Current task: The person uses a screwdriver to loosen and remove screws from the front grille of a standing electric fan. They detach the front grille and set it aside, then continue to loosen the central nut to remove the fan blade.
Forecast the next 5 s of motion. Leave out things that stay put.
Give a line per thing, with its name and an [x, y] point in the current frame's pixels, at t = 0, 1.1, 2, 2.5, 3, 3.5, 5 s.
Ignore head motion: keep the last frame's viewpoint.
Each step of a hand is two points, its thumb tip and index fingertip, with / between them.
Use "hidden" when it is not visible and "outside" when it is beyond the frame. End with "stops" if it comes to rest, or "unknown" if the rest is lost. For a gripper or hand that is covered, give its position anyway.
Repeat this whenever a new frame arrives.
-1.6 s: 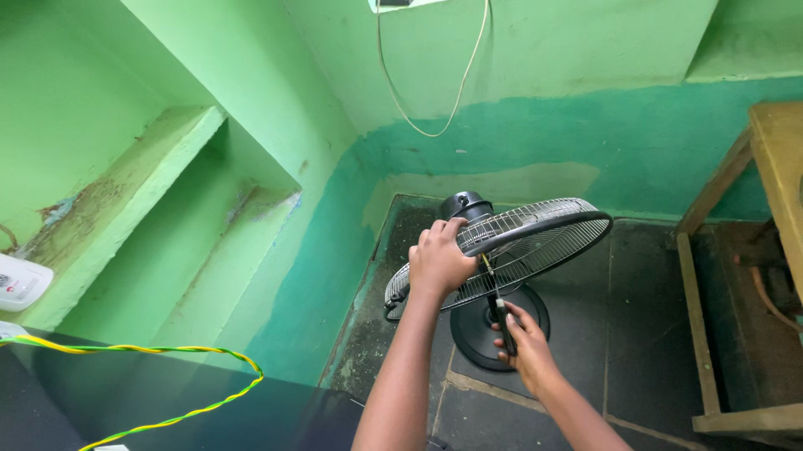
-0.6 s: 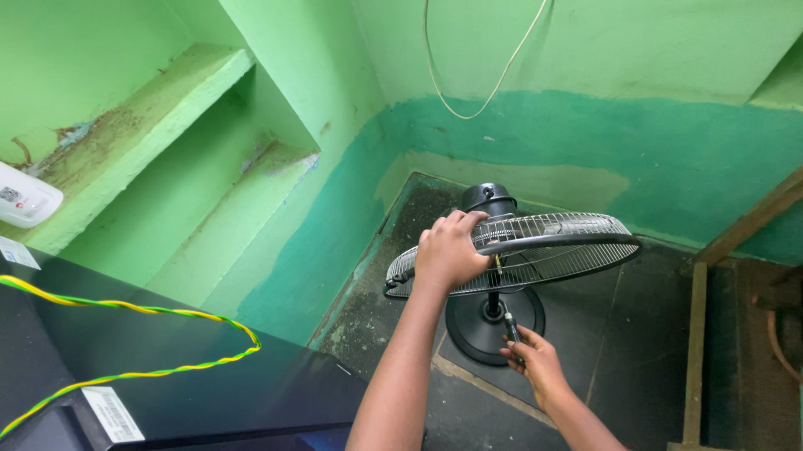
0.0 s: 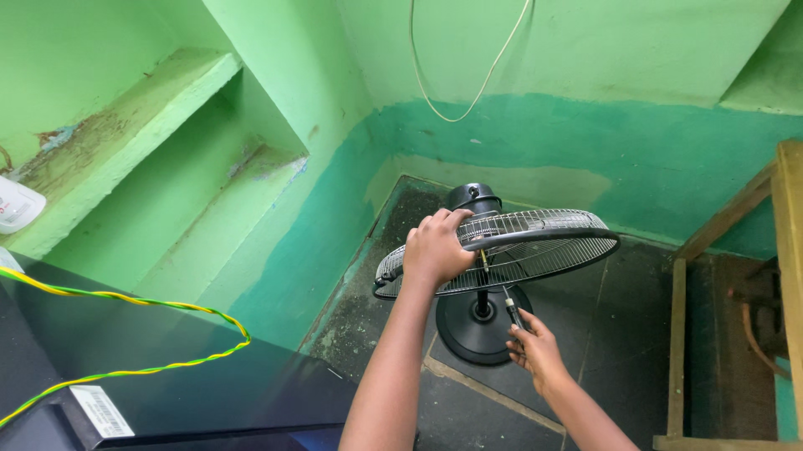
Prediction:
black-handled screwdriver: [514, 317] [492, 272] [491, 270] [494, 267] [494, 268] [491, 269] [488, 260]
right hand: [513, 328]/[516, 310] [493, 274]/[492, 262] [490, 273]/[491, 261] [493, 272]/[495, 259] [503, 267]/[498, 272] [505, 268]/[494, 271] [489, 257]/[493, 263]

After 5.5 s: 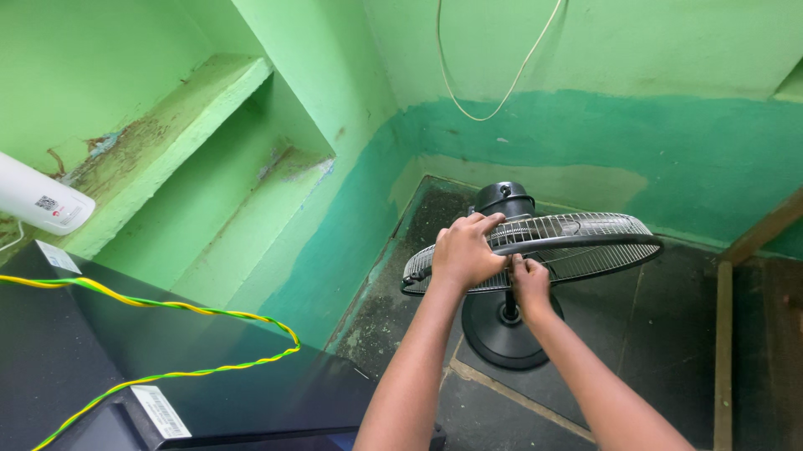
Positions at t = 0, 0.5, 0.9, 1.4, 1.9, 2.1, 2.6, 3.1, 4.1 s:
right hand: [519, 254]/[513, 270] [515, 263]/[527, 270] [521, 257]/[525, 270] [518, 260]/[532, 260] [522, 255]/[512, 271] [519, 263]/[528, 265] [520, 257]/[514, 276] [526, 258]/[506, 276] [527, 256]/[506, 262]

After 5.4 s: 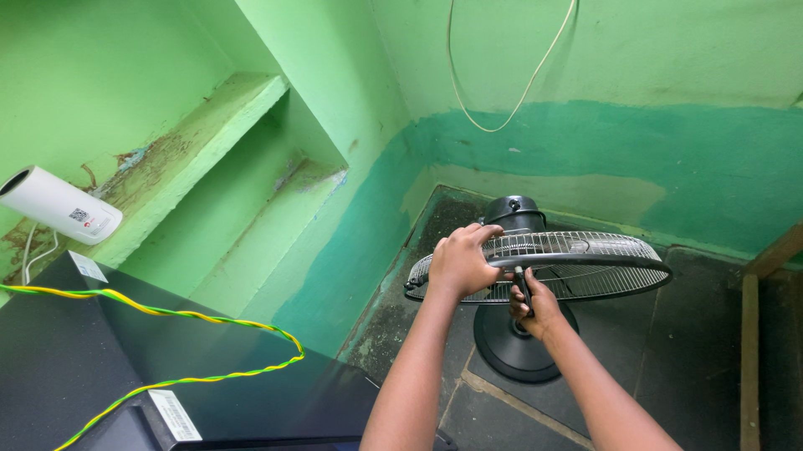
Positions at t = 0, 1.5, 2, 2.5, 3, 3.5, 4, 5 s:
left hand: [513, 272]/[499, 232] [495, 262]/[499, 232] [511, 265]/[499, 232] [499, 261]/[498, 232] [499, 260]/[498, 230] [497, 251]/[493, 224] [524, 301]/[509, 298] [506, 287]/[515, 300]
right hand: [531, 268]/[510, 276] [517, 269]/[518, 285] [528, 263]/[509, 269] [529, 264]/[514, 267] [523, 262]/[522, 265] [508, 269]/[518, 274] [512, 270]/[505, 276] [514, 299]/[511, 293]

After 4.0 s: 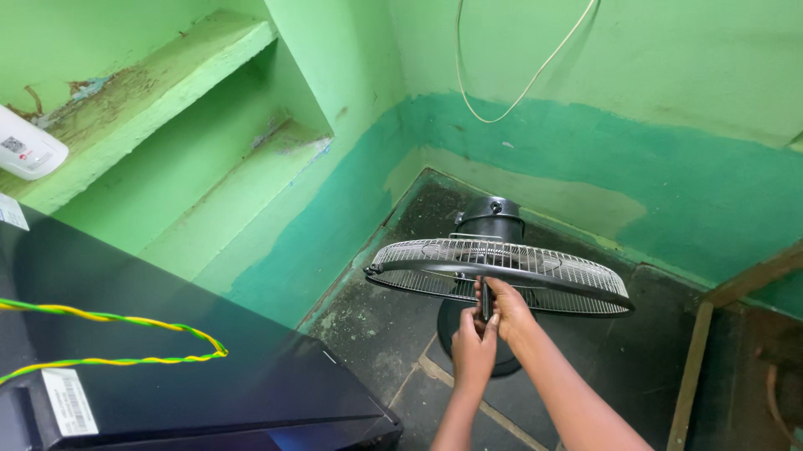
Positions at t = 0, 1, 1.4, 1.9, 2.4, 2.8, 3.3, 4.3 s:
left hand: [497, 313]/[483, 308] [481, 295]/[488, 309] [482, 285]/[489, 291] [498, 282]/[496, 284] [506, 293]/[489, 296] [516, 293]/[487, 289] [511, 290]/[485, 285] [505, 282]/[490, 288]
right hand: [490, 277]/[482, 282] [488, 307]/[486, 300] [481, 313]/[492, 306] [492, 318]/[502, 314] [498, 317]/[488, 313] [499, 319]/[487, 312] stops

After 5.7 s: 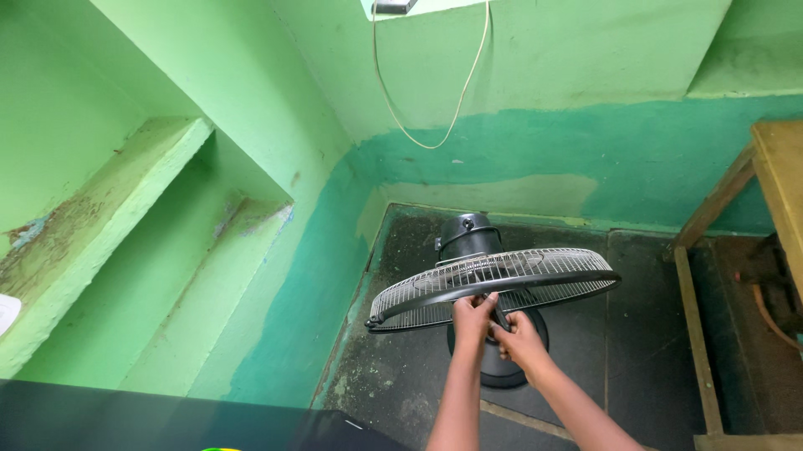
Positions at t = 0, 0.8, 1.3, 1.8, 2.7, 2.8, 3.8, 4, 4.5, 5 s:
black-handled screwdriver: [498, 316] [489, 314] [487, 317] [491, 314] [496, 315] [498, 315] [481, 316] [481, 316] [489, 314] [514, 318]
left hand: [494, 292]/[491, 296] [482, 290]/[483, 290] [484, 289]/[484, 287] [485, 288]/[486, 287] [485, 287]/[483, 287] [489, 289]/[486, 290] [485, 291]/[485, 292] [476, 290]/[481, 292] [485, 285]/[485, 286] [474, 278]/[468, 280]
right hand: [494, 322]/[498, 325] [483, 327]/[485, 309] [479, 336]/[487, 333] [486, 326]/[498, 316] [495, 325]/[504, 300] [496, 326]/[506, 303] [483, 330]/[478, 323] [485, 334]/[486, 317] [492, 322]/[485, 320] [498, 337]/[494, 334]

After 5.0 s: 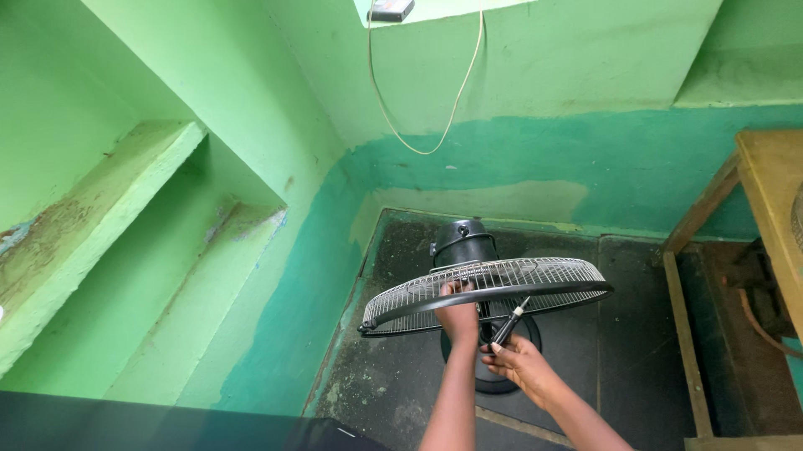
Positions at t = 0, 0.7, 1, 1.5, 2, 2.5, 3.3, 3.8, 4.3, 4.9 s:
black-handled screwdriver: [509, 324] [524, 327] [525, 326] [516, 315] [521, 316] [535, 314] [552, 320] [547, 329] stops
left hand: [470, 284]/[464, 286] [461, 281]/[466, 282] [459, 282]/[466, 281] [460, 283]/[468, 283] [458, 281]/[469, 281] [459, 275]/[469, 273] [450, 278]/[463, 272] [455, 274]/[468, 271] [456, 276]/[465, 275] [463, 273]/[470, 274]
right hand: [495, 343]/[490, 341] [513, 347]/[510, 346] [512, 343]/[509, 343] [508, 328]/[502, 327] [510, 331]/[506, 331] [522, 332]/[518, 334] [539, 337]/[535, 341] [535, 344]/[530, 348] stops

